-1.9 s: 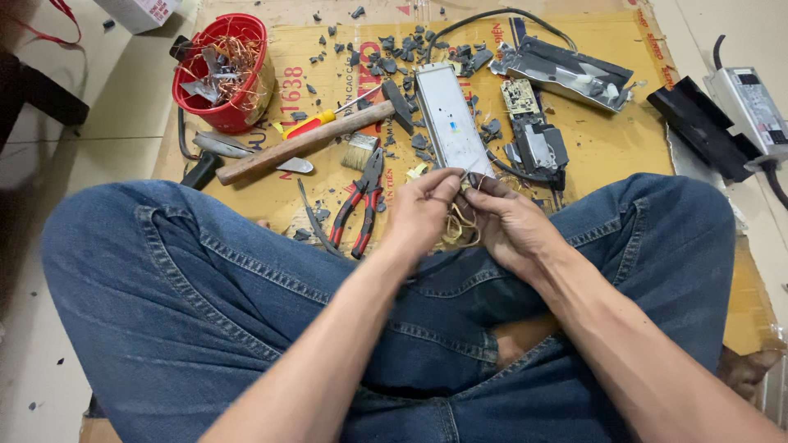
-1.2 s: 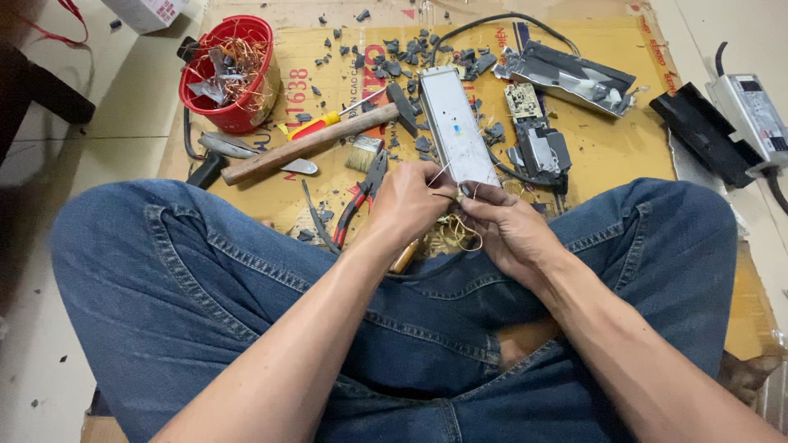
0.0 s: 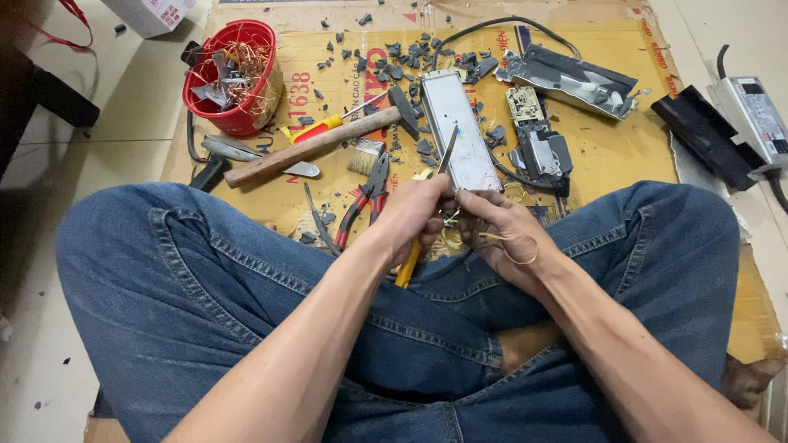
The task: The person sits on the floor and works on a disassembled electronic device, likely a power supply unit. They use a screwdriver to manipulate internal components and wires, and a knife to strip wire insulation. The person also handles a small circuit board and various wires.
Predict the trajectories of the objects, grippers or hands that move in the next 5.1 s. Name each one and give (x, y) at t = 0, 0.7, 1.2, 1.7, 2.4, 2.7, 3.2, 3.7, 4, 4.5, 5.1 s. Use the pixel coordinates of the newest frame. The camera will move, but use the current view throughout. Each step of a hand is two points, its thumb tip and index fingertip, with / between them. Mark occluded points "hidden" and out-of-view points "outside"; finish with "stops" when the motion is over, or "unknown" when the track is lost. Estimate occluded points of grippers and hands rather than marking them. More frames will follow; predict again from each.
small transformer coil with wires: (453, 204) (455, 200) (456, 208) (470, 211) (475, 216) (472, 217) (472, 220) (466, 223) (464, 225) (459, 215) (466, 208)
thin copper wire strand: (512, 250) (525, 239) (519, 236) (494, 235) (516, 236) (516, 234) (501, 253) (484, 274) (471, 272) (505, 256) (512, 208)
left hand: (452, 192)/(452, 200) (441, 189)/(440, 193) (460, 189)/(455, 193) (464, 197)/(461, 209) (458, 205)/(461, 220) (457, 207)/(459, 210) (465, 203)/(457, 214) (465, 204)/(460, 213) (465, 201)/(458, 212) (458, 196)/(454, 199) (450, 196)/(450, 189)
right hand: (459, 196)/(462, 196) (479, 192)/(470, 194) (484, 201)/(463, 191) (469, 200)/(469, 196) (469, 194)/(467, 201) (466, 194)/(467, 201) (465, 201)/(460, 204) (461, 194)/(455, 208) (451, 200)/(454, 200) (459, 198)/(461, 196) (480, 171)/(493, 178)

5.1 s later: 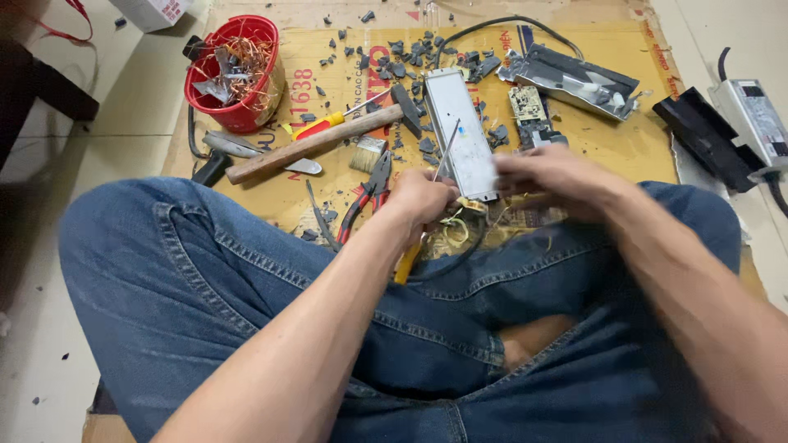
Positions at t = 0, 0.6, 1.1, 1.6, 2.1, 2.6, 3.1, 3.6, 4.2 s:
yellow-handled knife: (426, 204) (438, 208) hidden hidden hidden hidden hidden (414, 195) (395, 201)
small transformer coil with wires: (468, 206) (483, 200) (481, 193) (482, 194) (481, 197) (484, 192) (482, 193) (484, 193) (471, 199)
left hand: (452, 193)/(452, 186) (477, 197)/(471, 189) (464, 194)/(473, 196) (466, 200)/(476, 190) (465, 202)/(476, 193) (474, 200)/(478, 188) (466, 187)/(474, 179) (453, 179)/(419, 173) (462, 205)/(462, 208)
right hand: (483, 168)/(496, 175) (471, 197)/(469, 201) (470, 197)/(473, 200) (468, 198)/(474, 199) (478, 198)/(480, 204) (472, 197)/(475, 197) (474, 203)/(477, 204) (474, 201)/(478, 201) (456, 222)/(479, 192)

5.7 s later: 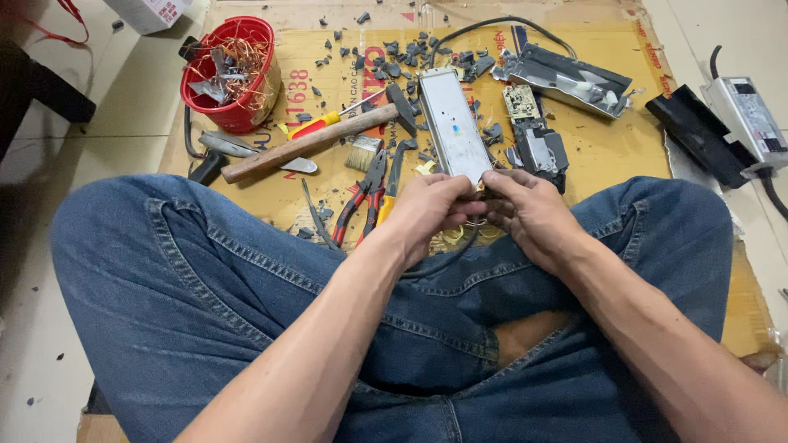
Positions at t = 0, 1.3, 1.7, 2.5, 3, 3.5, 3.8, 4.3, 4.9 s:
small transformer coil with wires: (478, 191) (452, 220) (450, 223) (459, 207) (458, 211) (413, 213) (417, 210) (389, 220) (414, 211)
yellow tape strip: hidden (476, 204) (474, 208) (466, 246) (470, 224) (463, 204) (475, 194) (513, 180) (505, 169)
left hand: (476, 191)/(475, 190) (462, 217)/(451, 234) (456, 224)/(452, 232) (470, 200)/(456, 196) (466, 220)/(462, 211) (419, 216)/(410, 212) (425, 214)/(414, 207) (398, 206)/(387, 211) (413, 200)/(415, 205)
right hand: (487, 173)/(490, 179) (498, 172)/(498, 186) (512, 165)/(487, 184) (458, 223)/(460, 190) (471, 199)/(472, 184) (485, 193)/(489, 185) (501, 178)/(505, 177) (529, 173)/(534, 172) (515, 157)/(529, 154)

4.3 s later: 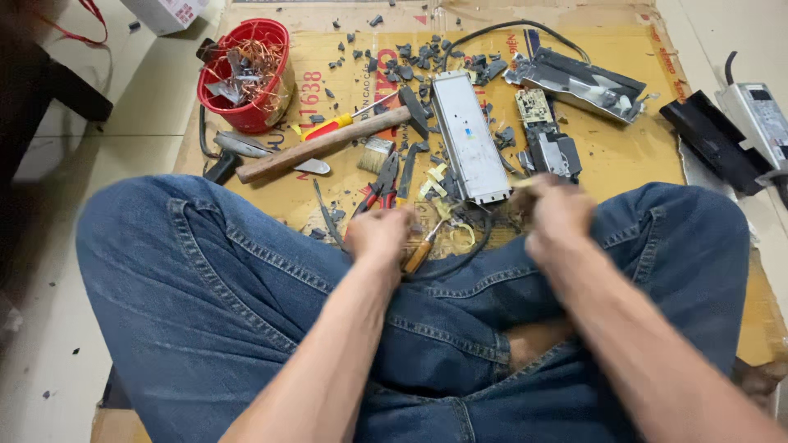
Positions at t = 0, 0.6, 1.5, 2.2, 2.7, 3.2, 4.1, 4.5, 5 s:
small transformer coil with wires: (400, 221) (427, 213) (427, 212) (442, 216) (415, 214) (407, 199) (352, 177) (396, 174) (400, 184)
yellow tape strip: (524, 183) (517, 173) (452, 204) (465, 230) hidden hidden hidden hidden hidden
left hand: (410, 208)/(399, 212) (426, 202)/(427, 207) (440, 202)/(434, 201) (452, 215)/(449, 215) (424, 213)/(420, 219) (410, 185)/(416, 198) (350, 174)/(355, 176) (390, 177)/(388, 173) (391, 188)/(393, 182)
right hand: (541, 176)/(545, 176) (528, 161)/(542, 158) (463, 206)/(474, 204) (454, 207)/(453, 206) (516, 173)/(515, 177) (472, 164)/(476, 167) (302, 92)/(306, 91) (409, 185)/(411, 202) (399, 190)/(402, 178)

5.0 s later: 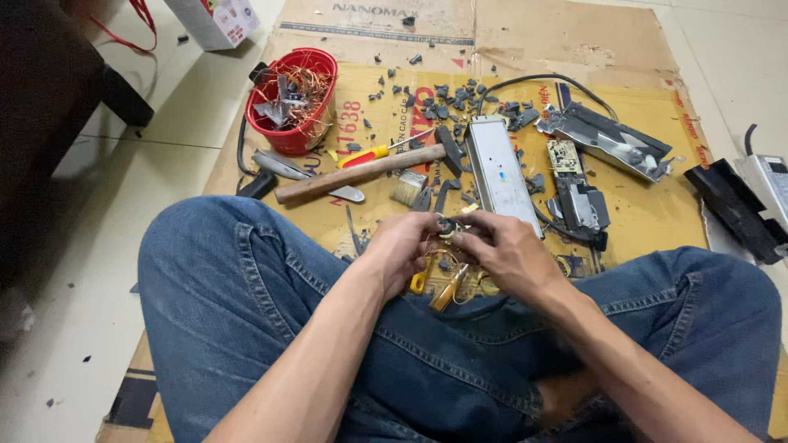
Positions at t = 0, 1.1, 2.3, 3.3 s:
small transformer coil with wires: (447, 228) (475, 222) (402, 218) (451, 225)
left hand: (436, 229)/(437, 223) (460, 233)/(467, 230) (397, 215)/(406, 226) (449, 216)/(450, 215)
right hand: (451, 235)/(450, 222) (517, 215)/(516, 214) (466, 176)/(471, 183) (453, 220)/(465, 217)

